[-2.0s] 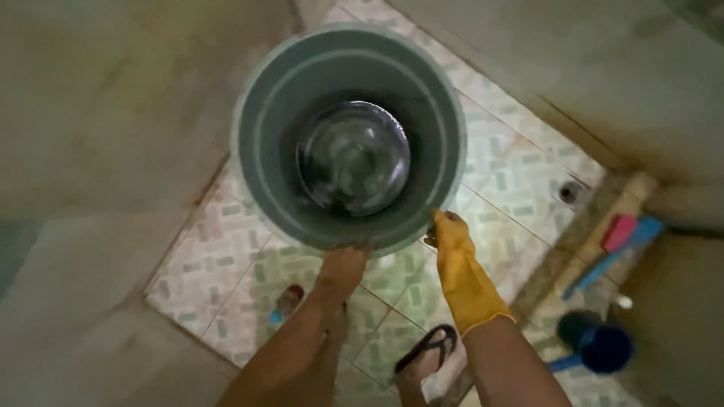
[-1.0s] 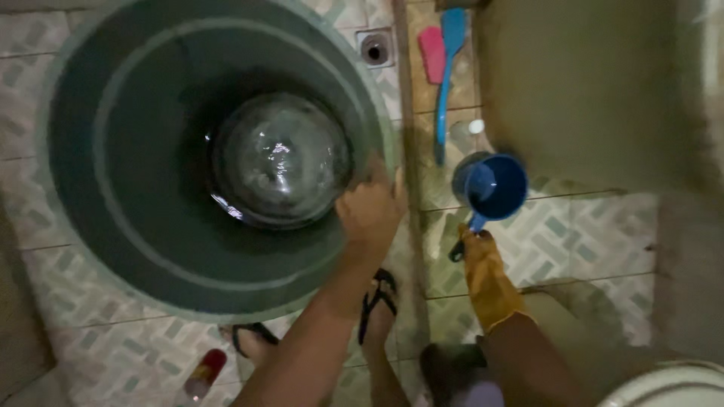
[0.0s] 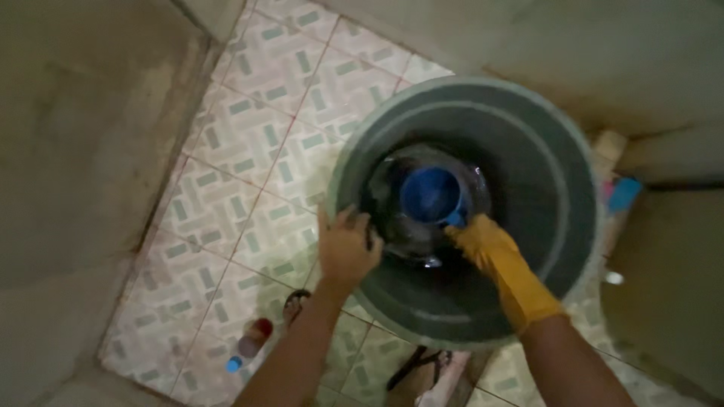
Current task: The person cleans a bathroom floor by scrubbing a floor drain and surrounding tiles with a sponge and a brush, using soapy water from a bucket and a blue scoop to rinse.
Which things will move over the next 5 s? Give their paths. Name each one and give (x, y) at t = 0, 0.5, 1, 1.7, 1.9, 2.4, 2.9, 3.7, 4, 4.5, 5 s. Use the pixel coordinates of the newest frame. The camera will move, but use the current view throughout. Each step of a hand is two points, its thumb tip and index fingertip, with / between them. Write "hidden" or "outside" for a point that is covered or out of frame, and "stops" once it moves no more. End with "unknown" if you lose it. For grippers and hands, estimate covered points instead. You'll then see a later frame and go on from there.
blue water scoop: (432, 197) (436, 183) (398, 202) (321, 286) (232, 318) (171, 300) (368, 258) (444, 205) (456, 223) stops
light blue long-handled brush: (621, 197) (621, 197) (621, 197) (621, 197) (621, 197) (621, 197) (621, 197) (621, 197) (621, 197) (632, 219) (614, 217)
left hand: (373, 235)/(364, 219) (359, 223)/(353, 199) (323, 228)/(282, 185) (59, 349)/(52, 338) outside outside (219, 328)/(188, 286) (444, 255)/(435, 247) (501, 251)/(500, 241) (646, 219)/(619, 182) (634, 208)/(605, 177)
right hand: (447, 227)/(457, 245) (424, 219)/(433, 230) (390, 257)/(395, 239) (302, 363)/(320, 338) (201, 390)/(227, 384) (72, 397)/(111, 391) (319, 351)/(314, 380) (461, 246)/(455, 226) (537, 241)/(541, 234) (623, 241)/(623, 242) (597, 232)/(600, 235)

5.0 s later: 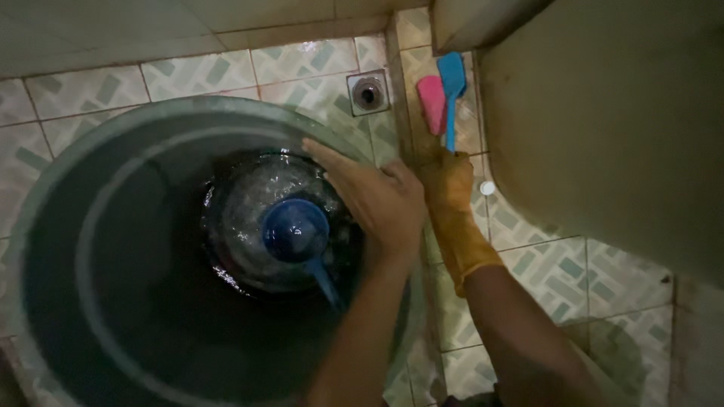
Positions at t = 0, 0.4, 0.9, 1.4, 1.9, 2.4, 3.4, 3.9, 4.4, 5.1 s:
light blue long-handled brush: (451, 113) (324, 68) outside outside outside outside outside outside outside outside
left hand: (387, 162)/(309, 141) (246, 209)/(138, 197) outside outside outside outside outside outside outside outside
right hand: (428, 160)/(437, 158) (373, 244)/(390, 201) outside outside outside outside outside outside outside outside

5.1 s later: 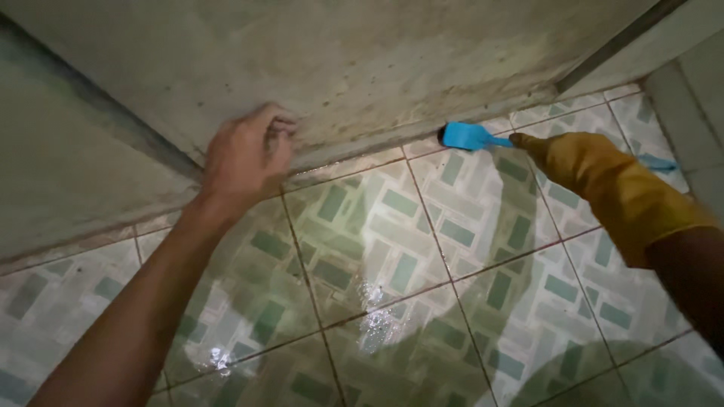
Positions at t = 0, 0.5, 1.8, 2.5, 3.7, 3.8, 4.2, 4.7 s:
light blue long-handled brush: (500, 141) (581, 138) (374, 200) (425, 208) (425, 235) (466, 219) (378, 284) (381, 299)
left hand: (283, 134)/(292, 118) (293, 144)/(297, 124) (295, 133)/(299, 121) (350, 157)/(341, 137) (348, 147)/(340, 132) (350, 148)/(346, 134) (362, 153)/(360, 139) (370, 149)/(367, 136)
right hand: (516, 143)/(539, 153) (595, 145)/(593, 146) (388, 227)/(392, 226) (453, 226)/(454, 221) (426, 261)/(441, 265) (463, 239)/(471, 241) (396, 301)/(398, 301) (401, 333)/(405, 328)

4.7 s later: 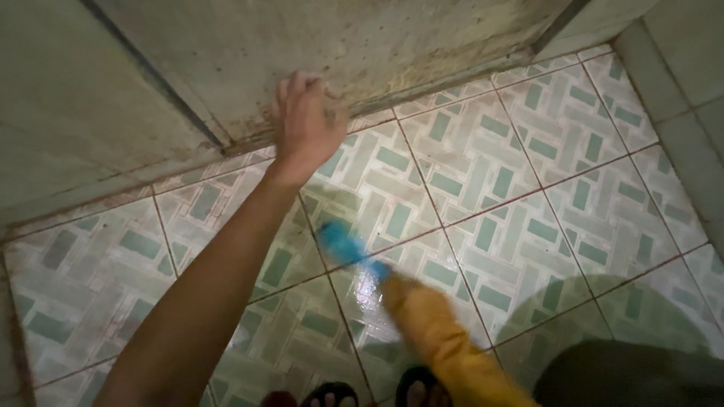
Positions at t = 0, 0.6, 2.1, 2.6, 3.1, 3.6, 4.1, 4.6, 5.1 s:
light blue long-handled brush: (366, 262) (458, 213) (599, 92) (545, 126) (581, 178) (676, 264) (619, 291) (598, 288) (477, 287)
left hand: (338, 110)/(333, 97) (347, 117)/(335, 90) (377, 128)/(368, 92) (382, 124)/(376, 109) (375, 118)/(370, 104) (355, 126)/(353, 108) (370, 156)/(370, 137) (363, 179)/(361, 161) (328, 241)/(325, 223)
right hand: (389, 292)/(392, 287) (468, 242)/(480, 257) (610, 97)/(607, 103) (564, 150)/(565, 153) (541, 188)/(546, 189) (618, 203)/(621, 207) (543, 226)/(544, 229) (543, 265)/(543, 269) (437, 315)/(446, 310)

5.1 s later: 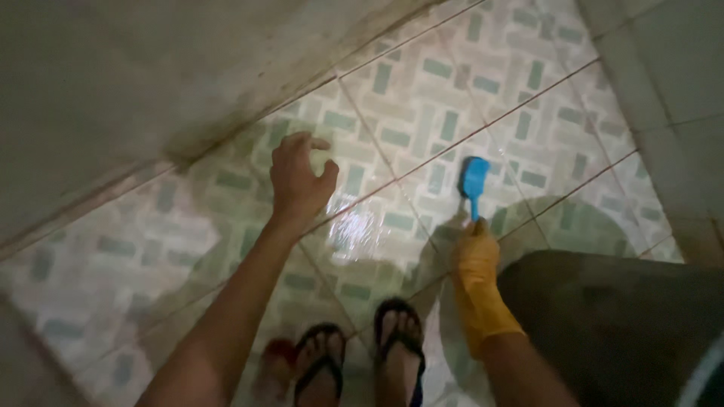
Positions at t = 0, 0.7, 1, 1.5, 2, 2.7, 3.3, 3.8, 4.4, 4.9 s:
light blue long-handled brush: (474, 201) (388, 288) (364, 321) (459, 267) (450, 246) outside outside outside stops
left hand: (331, 167)/(325, 150) (236, 300)/(228, 287) (296, 328)/(291, 313) (377, 315)/(375, 300) (418, 302)/(416, 289) outside outside outside outside outside
right hand: (438, 232)/(446, 227) (391, 325)/(396, 327) (363, 354)/(370, 362) (451, 276)/(450, 281) (465, 263)/(467, 265) outside outside outside outside outside

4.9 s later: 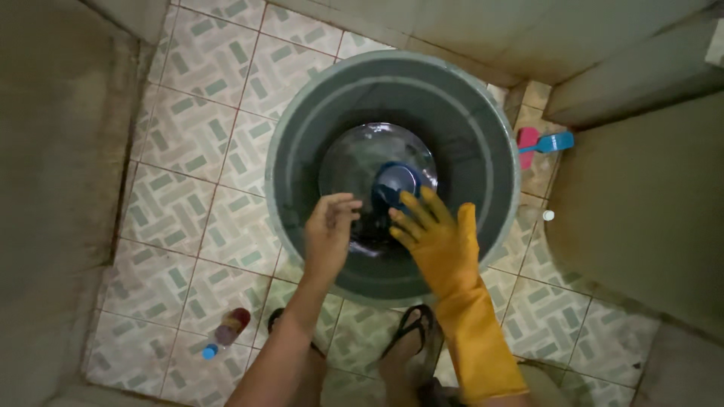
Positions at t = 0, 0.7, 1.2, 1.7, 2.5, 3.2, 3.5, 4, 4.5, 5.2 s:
left hand: (344, 207)/(347, 197) (375, 244)/(379, 238) (347, 249)/(348, 246) (349, 272)/(350, 268) (339, 275)/(340, 270) (349, 290)/(347, 271) (349, 290)/(348, 268) (350, 289)/(353, 274) (314, 263)/(321, 262) (350, 286)/(359, 273)
right hand: (470, 203)/(422, 190) (453, 226)/(408, 209) (444, 247)/(399, 231) (442, 258)/(398, 232) (449, 261)/(394, 235) (449, 267)/(397, 239) (449, 266)/(397, 239) (444, 267)/(393, 242) (426, 284)/(375, 260) (432, 273)/(386, 246)

